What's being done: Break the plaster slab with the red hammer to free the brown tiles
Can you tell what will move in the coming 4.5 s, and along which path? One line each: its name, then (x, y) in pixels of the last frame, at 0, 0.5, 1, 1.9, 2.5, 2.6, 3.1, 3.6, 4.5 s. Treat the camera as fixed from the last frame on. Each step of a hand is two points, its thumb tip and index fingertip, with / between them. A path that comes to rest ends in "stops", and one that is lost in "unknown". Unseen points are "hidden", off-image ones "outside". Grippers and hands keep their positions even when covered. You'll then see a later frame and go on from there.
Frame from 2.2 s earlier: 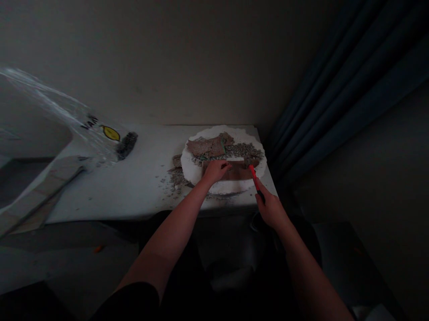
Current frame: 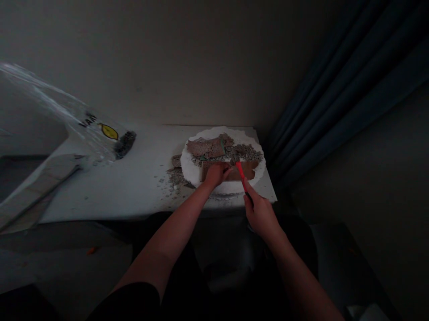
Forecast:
red hammer with black grip: (243, 177) (244, 180) (240, 177) (254, 183) stops
left hand: (232, 170)/(228, 173) (231, 178)/(226, 168) (228, 180)/(224, 171) (171, 187)/(172, 186) (184, 188)/(186, 187) (183, 189)/(186, 188) (201, 178)/(203, 177) (233, 173)/(233, 173) (232, 167)/(232, 171)
right hand: (246, 198)/(243, 179) (246, 199)/(244, 180) (244, 199)/(241, 179) (256, 198)/(255, 182) stops

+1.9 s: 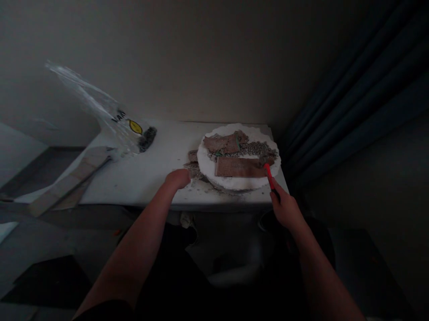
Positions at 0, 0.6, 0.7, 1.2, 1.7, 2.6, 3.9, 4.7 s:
red hammer with black grip: (270, 178) (270, 179) (270, 179) (270, 179) (270, 177) (270, 177) (268, 170) (263, 173)
left hand: (189, 178)/(189, 177) (200, 180)/(202, 179) (199, 181)/(202, 180) (218, 171)/(220, 170) (248, 168)/(248, 168) stops
right hand: (272, 194)/(271, 178) (271, 194)/(270, 178) (271, 194)/(270, 178) (271, 194)/(270, 178) (272, 194)/(271, 177) (272, 194)/(270, 177) (268, 189)/(265, 171) (266, 189)/(263, 173)

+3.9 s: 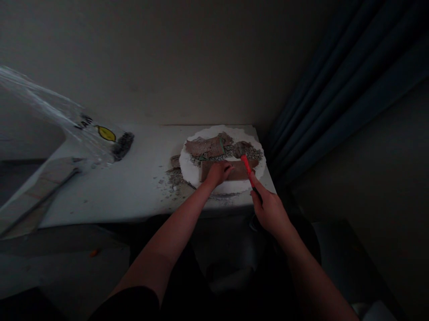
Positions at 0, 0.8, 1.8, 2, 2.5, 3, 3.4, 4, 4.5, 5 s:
red hammer with black grip: (251, 174) (247, 177) (246, 176) (247, 177) (251, 175) (248, 176) (242, 180) (231, 180) (241, 166) (239, 158)
left hand: (233, 168)/(231, 172) (233, 168)/(231, 171) (233, 169)/(231, 171) (233, 169)/(230, 171) (234, 170)/(231, 172) (230, 176)/(227, 162) (227, 181)/(226, 168) (217, 183)/(216, 171) (222, 183)/(220, 173) (233, 182)/(230, 175)
right hand: (252, 193)/(248, 175) (251, 194)/(247, 177) (250, 195)/(247, 176) (251, 194)/(248, 176) (253, 194)/(250, 175) (250, 197)/(247, 178) (246, 199)/(243, 180) (236, 198)/(233, 179) (245, 178)/(245, 162) (241, 168)/(243, 157)

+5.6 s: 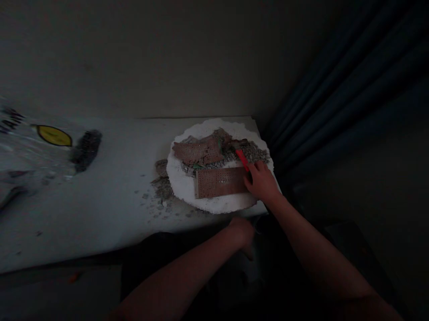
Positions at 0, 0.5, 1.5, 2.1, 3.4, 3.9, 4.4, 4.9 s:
left hand: (249, 263)/(248, 241) (242, 268)/(240, 245) (236, 274)/(234, 250) stops
right hand: (245, 176)/(243, 163) (245, 175)/(242, 170) (241, 177)/(237, 177) (237, 181)/(235, 181) (236, 180)/(235, 181) (236, 181)/(235, 184) (235, 180)/(235, 180) (236, 181)/(234, 184)

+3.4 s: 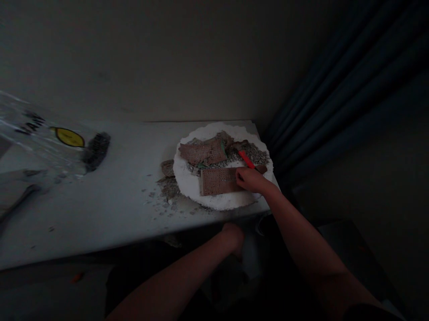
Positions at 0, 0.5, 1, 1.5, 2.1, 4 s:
right hand: (238, 179)/(237, 180) (238, 180)/(237, 183) (237, 179)/(237, 180) (238, 180)/(236, 183) (237, 179)/(236, 180) (207, 178)/(207, 175)

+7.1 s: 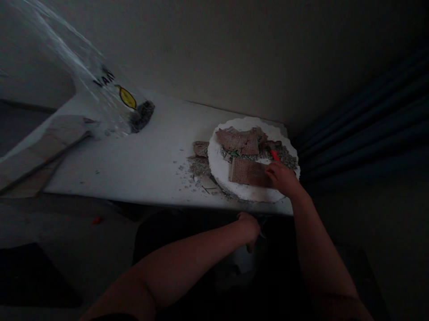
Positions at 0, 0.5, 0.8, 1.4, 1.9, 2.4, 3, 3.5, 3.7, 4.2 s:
left hand: (252, 261)/(254, 242) (254, 251)/(255, 237) (253, 251)/(253, 238) (252, 254)/(257, 240) (252, 255)/(256, 242) (257, 261)/(257, 243) (259, 260)/(257, 243) (257, 263)/(256, 242) (255, 262)/(256, 242) (254, 259)/(256, 242)
right hand: (268, 172)/(266, 174) (216, 194)/(218, 193) (259, 162)/(259, 160) (263, 175)/(263, 177) stops

